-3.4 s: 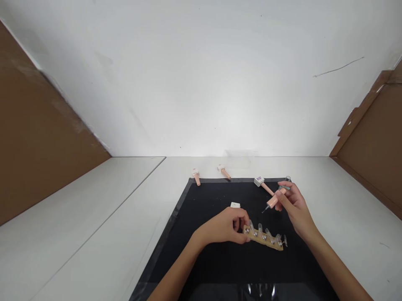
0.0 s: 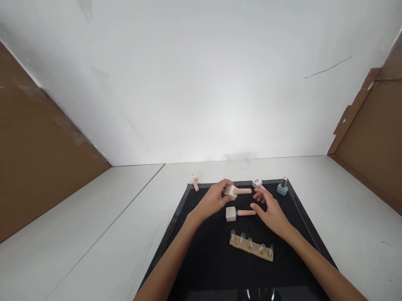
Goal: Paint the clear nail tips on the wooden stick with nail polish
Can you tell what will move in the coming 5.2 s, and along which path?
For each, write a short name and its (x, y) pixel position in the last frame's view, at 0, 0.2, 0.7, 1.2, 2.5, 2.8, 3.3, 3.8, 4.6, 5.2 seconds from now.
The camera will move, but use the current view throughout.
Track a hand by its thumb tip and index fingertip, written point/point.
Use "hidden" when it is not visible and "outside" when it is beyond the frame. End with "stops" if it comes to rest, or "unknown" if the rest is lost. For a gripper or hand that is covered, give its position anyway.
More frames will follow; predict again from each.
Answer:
white square nail polish bottle: (231, 191) (238, 204) (235, 212) (231, 214) (223, 210) (223, 211) (224, 211) (223, 210) (226, 215) (224, 214)
pink nail polish brush cap: (243, 191) (256, 203) (255, 208) (251, 208) (258, 207) (259, 208) (257, 211) (258, 212) (259, 212) (262, 212)
left hand: (233, 195)/(234, 188) (242, 208)/(244, 199) (242, 211)/(242, 205) (238, 209)/(240, 208) (219, 206)/(235, 199) (218, 208)/(236, 198) (220, 209)/(238, 198) (221, 212)/(238, 198) (223, 218)/(241, 204) (221, 211)/(237, 199)
right hand: (252, 204)/(251, 193) (256, 201)/(254, 203) (259, 207)/(253, 205) (258, 210)/(252, 213) (267, 210)/(265, 221) (267, 211)/(268, 225) (267, 214)/(268, 234) (268, 214)/(272, 238) (269, 216)/(272, 236) (271, 217)/(276, 234)

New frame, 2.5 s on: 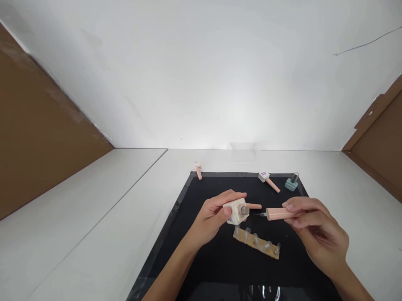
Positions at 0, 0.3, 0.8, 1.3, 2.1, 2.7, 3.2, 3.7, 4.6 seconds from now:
white square nail polish bottle: (236, 212) (236, 213) (238, 215) (238, 216) (241, 222) (239, 219) (240, 218) (245, 213) (243, 211)
pink nail polish brush cap: (283, 213) (286, 216) (283, 220) (283, 220) (283, 219) (287, 219) (287, 219) (272, 215) (269, 211)
left hand: (231, 207)/(249, 197) (230, 210)/(250, 196) (233, 212)/(253, 197) (236, 216)/(254, 198) (238, 225)/(258, 205) (234, 215)/(253, 199) (239, 216)/(254, 198) (251, 215)/(255, 197) (250, 214)/(251, 195)
right hand: (292, 217)/(291, 232) (295, 219)/(298, 239) (294, 223)/(297, 251) (296, 223)/(302, 258) (294, 224)/(303, 254) (297, 225)/(309, 253) (297, 223)/(309, 251) (275, 216)/(277, 223) (267, 216)/(266, 213)

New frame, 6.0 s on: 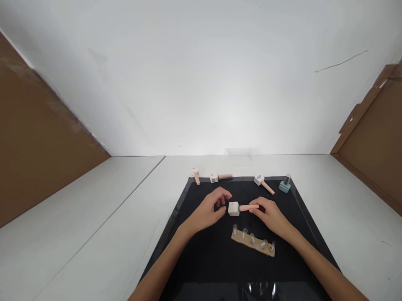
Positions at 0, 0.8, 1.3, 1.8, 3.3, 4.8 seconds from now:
wooden stick with clear nail tips: (253, 242) (253, 242) (253, 242) (252, 238) (248, 203) (242, 211)
pink nail polish brush cap: (249, 207) (257, 195) (265, 191) (277, 195) (275, 186) (269, 190)
white square nail polish bottle: (234, 209) (229, 202) (223, 195) stops
left hand: (222, 207)/(230, 199) (229, 206)/(235, 197) (218, 223)/(231, 204) (240, 238)/(239, 230) (234, 208)/(236, 202) (249, 206)/(242, 208)
right hand: (251, 208)/(247, 209) (257, 194)/(256, 194) (269, 187)/(265, 189) (275, 190)/(275, 191) (266, 201)/(272, 183) (259, 210)/(265, 190)

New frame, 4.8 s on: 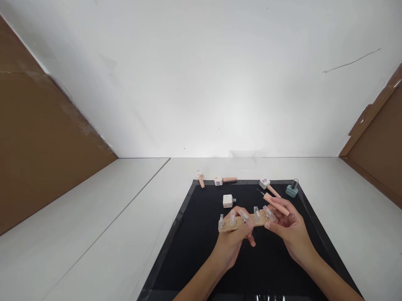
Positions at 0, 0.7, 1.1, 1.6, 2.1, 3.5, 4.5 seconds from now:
wooden stick with clear nail tips: (246, 221) (247, 220) (252, 213) (249, 216) (251, 215) (261, 236) (266, 234)
pink nail polish brush cap: (276, 204) (278, 205) (282, 201) (276, 205) (274, 200) (278, 233) (288, 232)
left hand: (254, 220)/(246, 220) (250, 217)/(247, 222) (236, 213)/(236, 210) (228, 207)/(231, 213) (230, 207)/(232, 217) (251, 237)/(257, 243) (255, 235)/(256, 242)
right hand: (265, 224)/(271, 201) (265, 223)/(273, 202) (272, 214)/(279, 197) (268, 216)/(271, 198) (271, 216)/(270, 195) (276, 236)/(271, 241) (281, 226)/(283, 235)

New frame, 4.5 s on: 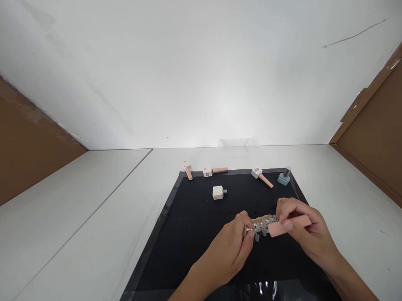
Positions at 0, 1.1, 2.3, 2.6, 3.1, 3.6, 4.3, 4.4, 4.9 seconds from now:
wooden stick with clear nail tips: (261, 226) (266, 229) (267, 233) stops
left hand: (250, 229)/(251, 236) (257, 227)/(258, 238) (256, 228)/(259, 239) (256, 230)/(260, 240) (255, 232)/(260, 242) (254, 234)/(261, 243) stops
right hand: (280, 219)/(282, 228) (278, 212)/(286, 232) (277, 214)/(285, 233) (277, 213)/(285, 230) (280, 214)/(289, 232) (283, 212)/(291, 229) (283, 218)/(292, 235) stops

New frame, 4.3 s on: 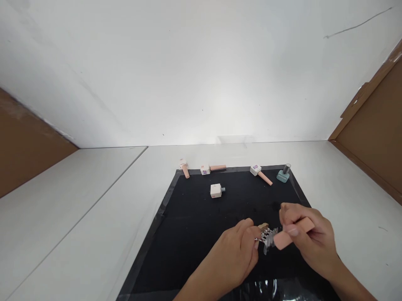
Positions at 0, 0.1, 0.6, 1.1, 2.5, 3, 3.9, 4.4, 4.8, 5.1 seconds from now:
wooden stick with clear nail tips: (265, 235) (265, 235) (265, 237) (264, 241) (276, 276) (276, 272) (276, 265) (275, 263) (275, 265) (271, 267)
pink nail polish brush cap: (293, 232) (287, 234) (291, 233) (292, 231) (286, 228) (284, 228) (287, 230) (289, 229) (285, 231) (291, 227)
left hand: (250, 238)/(259, 248) (252, 237)/(260, 248) (251, 239)/(259, 250) (249, 241)/(255, 255) (252, 234)/(254, 254) (253, 231)/(254, 251) (252, 228)/(254, 245) (252, 226)/(254, 243) (252, 228)/(254, 245) (249, 230)/(250, 248)
right hand: (280, 221)/(290, 240) (276, 225)/(289, 244) (279, 221)/(289, 240) (283, 217)/(288, 236) (289, 223)/(278, 228) (278, 223)/(281, 232) (283, 226)/(283, 237) (285, 231)/(283, 240) (284, 229)/(280, 239) (287, 225)/(285, 235)

